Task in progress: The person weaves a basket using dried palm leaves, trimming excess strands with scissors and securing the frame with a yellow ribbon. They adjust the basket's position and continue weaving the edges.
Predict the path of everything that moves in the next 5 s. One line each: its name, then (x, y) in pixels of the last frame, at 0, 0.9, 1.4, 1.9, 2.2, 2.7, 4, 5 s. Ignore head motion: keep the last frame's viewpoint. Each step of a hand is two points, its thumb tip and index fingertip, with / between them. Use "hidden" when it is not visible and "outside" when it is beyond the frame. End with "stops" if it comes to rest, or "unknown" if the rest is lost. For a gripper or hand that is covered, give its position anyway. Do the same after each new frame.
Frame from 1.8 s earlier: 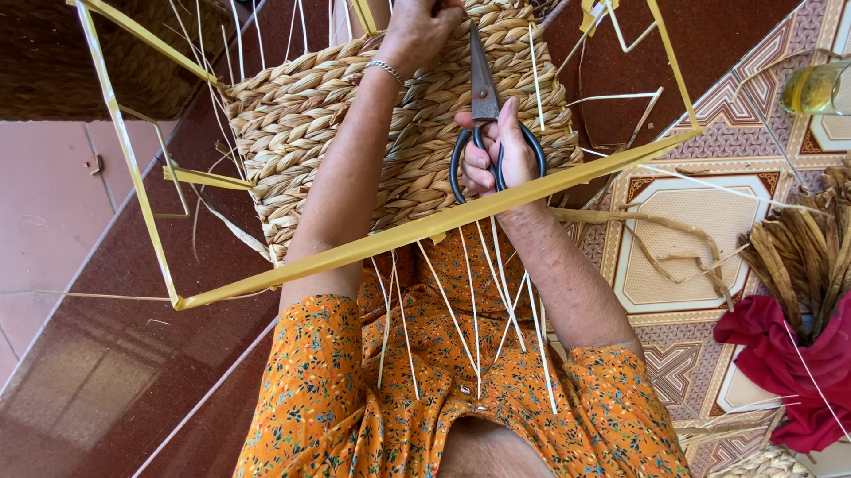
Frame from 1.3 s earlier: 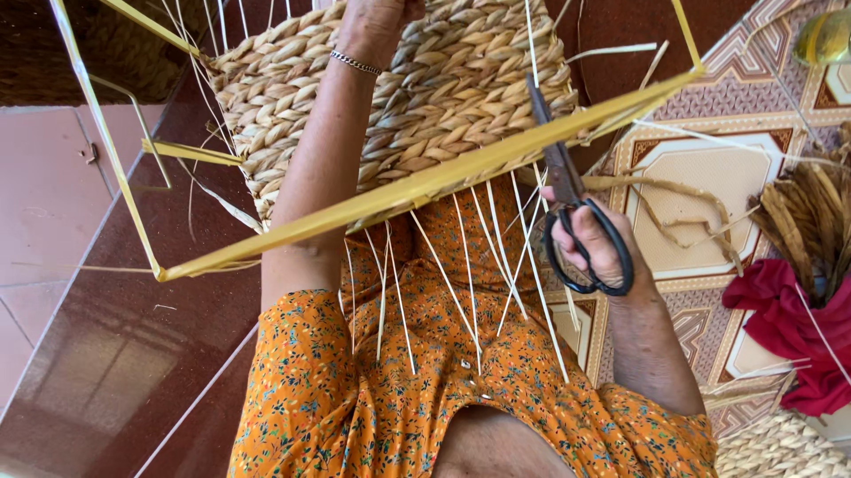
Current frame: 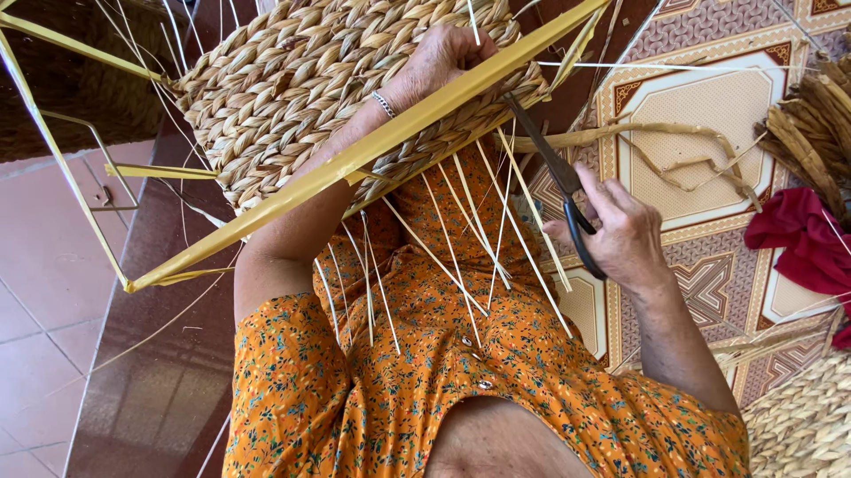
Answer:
partly woven basket on yellow wire frame: (352, 100) (350, 102) (355, 110) (361, 120) (385, 120) (386, 105) (364, 117) (360, 113)
black-handled scissors: (564, 179) (552, 166) (582, 174) (548, 170) (555, 207) (438, 102) (409, 108) (402, 116)
right hand: (544, 226)/(575, 166) (536, 201)/(567, 144) (556, 209)/(595, 161) (541, 225)/(565, 164) (555, 245)/(556, 186) (461, 139)/(455, 96) (429, 152)/(409, 94) (424, 152)/(399, 101)

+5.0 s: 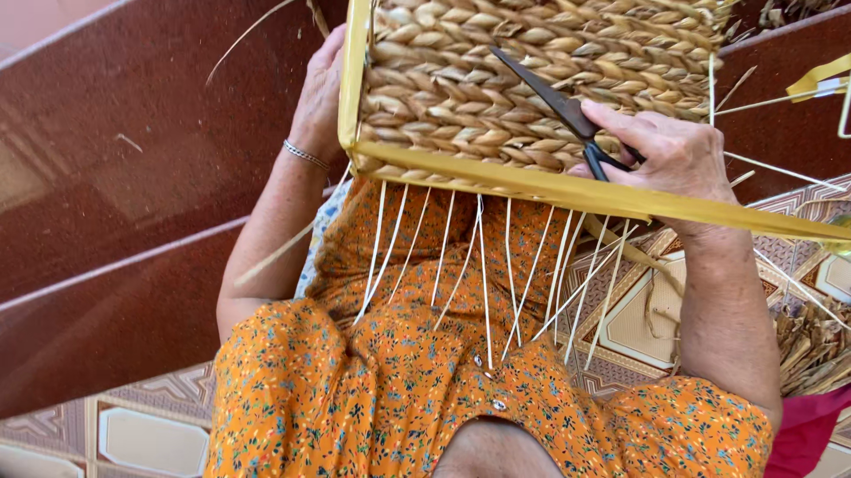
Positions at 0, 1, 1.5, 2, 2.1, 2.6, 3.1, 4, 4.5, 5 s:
partly woven basket on yellow wire frame: (532, 86) (549, 98) (549, 87) (554, 79) (549, 79) (545, 87) (536, 88) (543, 89) (544, 90) (553, 99)
black-handled scissors: (578, 122) (597, 145) (538, 115) (532, 89) (541, 91) (539, 111) (531, 114) (515, 111) (502, 107) (640, 131)
left hand: (357, 42)/(379, 33) (440, 99)/(474, 79) (445, 48)/(445, 45) (469, 33)/(474, 26) (469, 38)/(472, 28) (452, 64)/(452, 64) (449, 33)/(446, 39) (426, 67)/(423, 62) (428, 65)/(426, 56) (333, 25)/(326, 43)
right hand: (574, 169)/(587, 106) (588, 194)/(619, 128) (538, 167)/(560, 96) (552, 111)/(545, 74) (545, 127)/(557, 79) (542, 166)/(559, 102) (533, 163)/(549, 103) (522, 166)/(534, 98) (506, 159)/(514, 93) (619, 165)/(647, 121)

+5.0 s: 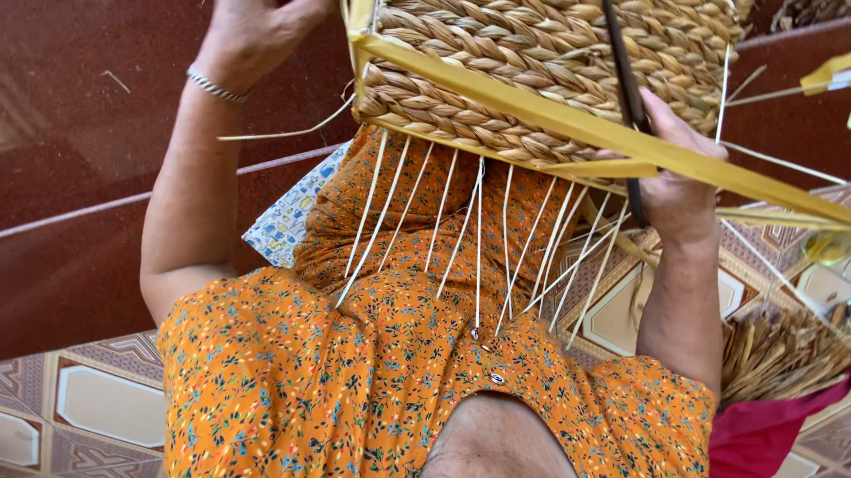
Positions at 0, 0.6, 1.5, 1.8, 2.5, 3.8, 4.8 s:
partly woven basket on yellow wire frame: (545, 73) (533, 89) (541, 65) (563, 59) outside (593, 51) (669, 173)
black-handled scissors: (632, 106) (634, 266) (632, 229) hidden hidden hidden hidden
left hand: outside/(309, 12) (337, 105)/(347, 70) (369, 78)/(330, 34) (377, 89)/(376, 52) (362, 85)/(346, 32) (352, 30)/(367, 7) (572, 14)/(536, 39)
right hand: (611, 141)/(639, 95) (597, 269)/(644, 257) (619, 227)/(638, 221) (674, 159)/(678, 129) (677, 147)/(686, 113) (714, 168)/(775, 137) (723, 301)/(691, 279)

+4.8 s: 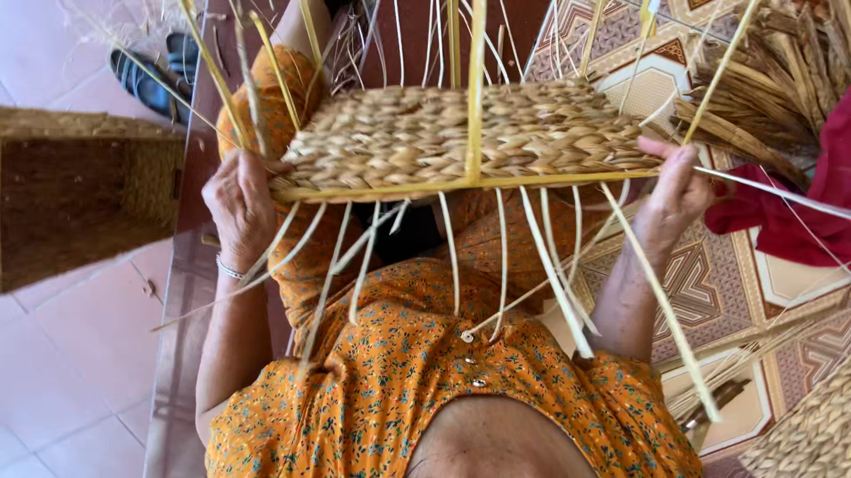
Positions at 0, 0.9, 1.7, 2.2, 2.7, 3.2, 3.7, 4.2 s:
partly woven basket on yellow wire frame: (465, 133) (517, 91) (538, 69) (551, 95) (571, 87) (596, 99) (593, 120) (569, 127)
left hand: (249, 154)/(276, 164) (308, 19)/(320, 42) (653, 51)/outside (747, 27)/outside outside (775, 39)/(728, 53) (665, 153)/(646, 125) (589, 163)/(608, 148)
right hand: (693, 154)/(651, 159) (789, 75)/(733, 78) outside (656, 16)/outside (671, 9)/outside (708, 87)/(708, 77) (668, 157)/(675, 160) (660, 144)/(671, 155)

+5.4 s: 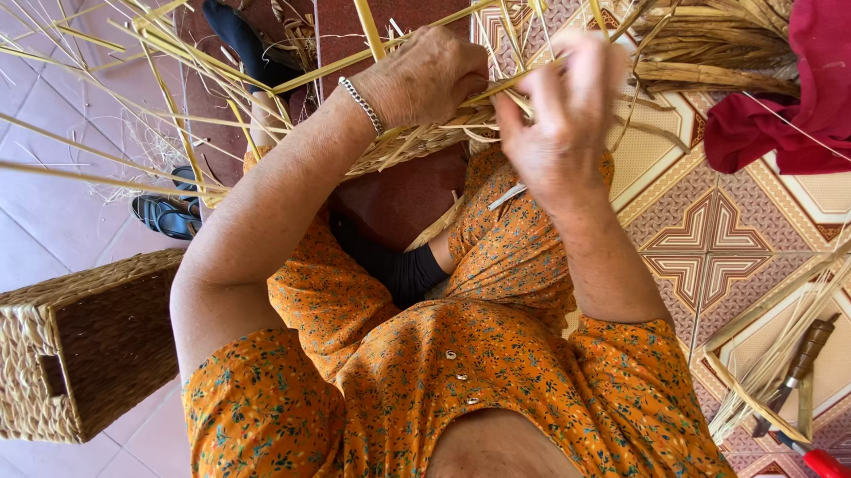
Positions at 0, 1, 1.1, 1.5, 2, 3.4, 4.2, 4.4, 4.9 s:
partly woven basket on yellow wire frame: (419, 133) (408, 120) (405, 122) (369, 158) (347, 151) (351, 157) (344, 161) (356, 154) (376, 153)
right hand: (504, 81)/(527, 88) (588, 35)/outside (585, 29)/outside (444, 116)/(455, 101) (295, 177)/(296, 67) (273, 158)/(271, 98) (277, 185)/(299, 187) (288, 169)/(301, 172) (313, 176)/(329, 179)

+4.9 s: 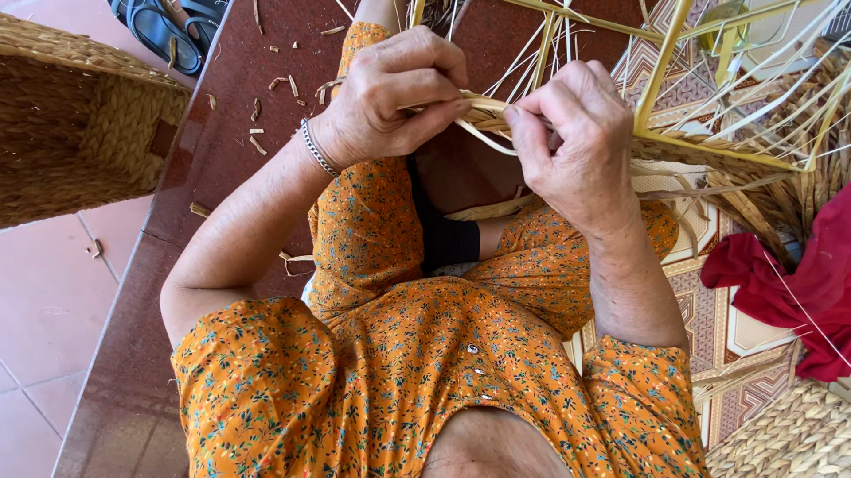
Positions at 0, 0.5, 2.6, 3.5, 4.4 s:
partly woven basket on yellow wire frame: (612, 133) (615, 131) (605, 113) (586, 93) (591, 89)
left hand: (466, 107)/(449, 102) (458, 85)/(449, 78) unknown
right hand: (512, 107)/(530, 121) (515, 104)/(535, 119) (581, 69)/(598, 77) (579, 67)/(605, 53) (593, 55)/(626, 14)

